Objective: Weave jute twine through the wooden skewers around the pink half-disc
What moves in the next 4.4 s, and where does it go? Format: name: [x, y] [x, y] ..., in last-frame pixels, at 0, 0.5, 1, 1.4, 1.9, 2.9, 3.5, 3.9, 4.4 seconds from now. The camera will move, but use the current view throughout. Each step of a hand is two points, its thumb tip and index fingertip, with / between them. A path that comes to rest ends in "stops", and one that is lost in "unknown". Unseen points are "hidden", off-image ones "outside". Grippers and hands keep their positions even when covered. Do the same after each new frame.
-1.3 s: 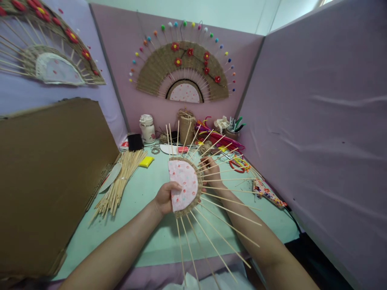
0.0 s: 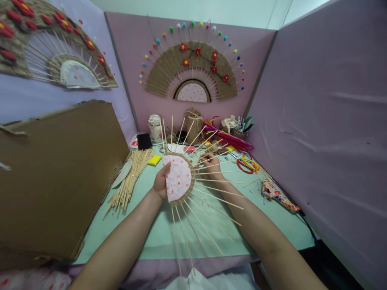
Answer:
pink half-disc fan with wooden skewers: [178, 178] [179, 178] [176, 175] [157, 167] [152, 166] [154, 167] [168, 175] [177, 179] [177, 179]
loose tangled jute twine: [229, 160] [228, 160] [215, 159] [216, 160] [223, 154] [236, 149] [233, 161] [234, 167] [233, 166]
left hand: [172, 165]/[184, 165] [174, 166]/[186, 166] [171, 165]/[182, 163] [149, 156]/[163, 151] [142, 155]/[156, 149] [144, 155]/[161, 150] [163, 161]/[177, 160] [174, 166]/[187, 167] [174, 172]/[188, 168]
right hand: [201, 158]/[201, 158] [203, 157]/[203, 157] [218, 153]/[215, 151] [223, 159]/[220, 159] [228, 135]/[225, 136] [250, 118]/[245, 121] [203, 169]/[197, 166] [193, 160]/[194, 162] [191, 159]/[192, 161]

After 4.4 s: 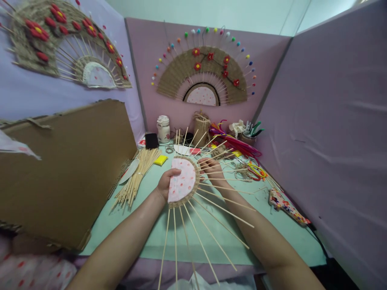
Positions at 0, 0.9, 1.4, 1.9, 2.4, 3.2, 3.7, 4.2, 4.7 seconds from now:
pink half-disc fan with wooden skewers: [183, 180] [174, 173] [174, 174] [175, 176] [187, 184] [182, 182] [177, 179] [181, 179] [184, 181]
left hand: [181, 172]/[194, 170] [172, 166]/[184, 162] [174, 167]/[186, 165] [174, 170]/[188, 166] [187, 177]/[203, 175] [181, 176]/[194, 173] [175, 173]/[187, 168] [179, 174]/[190, 172] [183, 176]/[195, 175]
right hand: [199, 161]/[199, 163] [216, 159]/[215, 158] [227, 150]/[226, 149] [211, 157]/[211, 158] [198, 160]/[198, 161] [204, 157]/[204, 159] [212, 154]/[211, 153] [233, 147]/[232, 146] [234, 146]/[232, 146]

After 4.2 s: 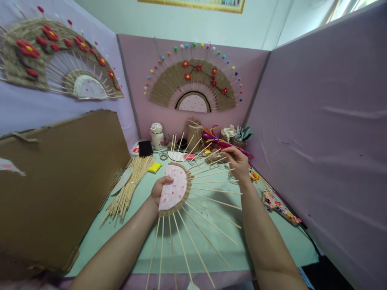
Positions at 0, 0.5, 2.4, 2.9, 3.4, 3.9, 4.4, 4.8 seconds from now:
pink half-disc fan with wooden skewers: [174, 187] [177, 189] [180, 178] [188, 183] [186, 185] [181, 187] [187, 192] [186, 193]
loose tangled jute twine: [232, 174] [229, 174] [217, 170] [229, 168] [218, 171] [221, 168] [222, 171] [224, 171]
left hand: [173, 181]/[183, 178] [177, 183]/[188, 181] [177, 169]/[194, 168] [187, 175]/[199, 174] [184, 179]/[194, 176] [181, 179]/[192, 179] [187, 186]/[198, 186] [186, 186]/[195, 184]
right hand: [223, 153]/[222, 152] [224, 151]/[223, 151] [208, 138]/[207, 140] [201, 145]/[200, 147] [212, 142]/[212, 144] [226, 144]/[224, 145] [227, 145]/[226, 145] [190, 157]/[190, 156]

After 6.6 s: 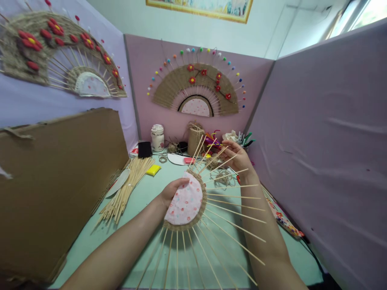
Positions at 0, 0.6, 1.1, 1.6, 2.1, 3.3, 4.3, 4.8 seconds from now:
loose tangled jute twine: [224, 178] [225, 177] [221, 180] [222, 183] [224, 181] [222, 181] [216, 181] [214, 178]
left hand: [189, 182]/[198, 186] [191, 184]/[200, 188] [193, 185]/[199, 190] [192, 182]/[198, 184] [190, 174]/[203, 177] [192, 176]/[196, 177] stops
right hand: [224, 149]/[223, 142] [221, 142]/[223, 137] [206, 149]/[206, 148] [174, 168]/[177, 168] [191, 162]/[194, 163] [213, 150]/[213, 152] [210, 139]/[208, 138] [174, 170]/[175, 172]

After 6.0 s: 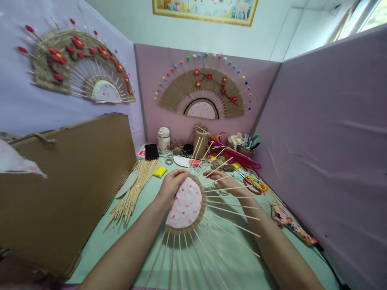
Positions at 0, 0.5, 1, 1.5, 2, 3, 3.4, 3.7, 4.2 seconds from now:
pink half-disc fan with wooden skewers: [185, 204] [189, 211] [191, 213] [188, 208] [187, 206] [162, 183] stops
loose tangled jute twine: [220, 187] [226, 185] [227, 186] [227, 185] [227, 185] [230, 182] [247, 170] [236, 177] [229, 184]
left hand: [190, 173]/[188, 173] [197, 180]/[195, 179] [199, 183]/[197, 184] [194, 180]/[192, 180] [192, 178]/[189, 178] [165, 164]/[164, 163] stops
right hand: [210, 177]/[205, 176] [199, 184]/[200, 183] [203, 187]/[201, 185] [202, 185]/[201, 184] [203, 184]/[201, 184] [235, 168]/[234, 170] [262, 159]/[258, 159] [239, 170]/[239, 163] [250, 167]/[250, 167]

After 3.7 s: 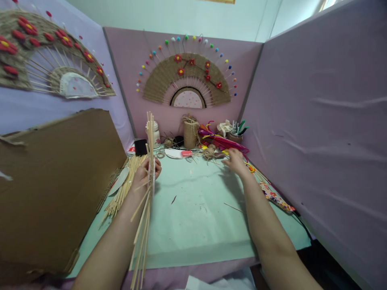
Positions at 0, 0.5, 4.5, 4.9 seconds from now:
pink half-disc fan with wooden skewers: [151, 176] [151, 173] [149, 183] [149, 183]
loose tangled jute twine: [225, 163] [219, 170] [175, 187] [183, 191]
left hand: [153, 158]/[152, 156] [153, 158]/[151, 156] [159, 165]/[163, 160] [158, 164]/[163, 159]
right hand: [227, 155]/[227, 149] [238, 152]/[238, 151] [191, 187]/[190, 189] [203, 169]/[201, 173]

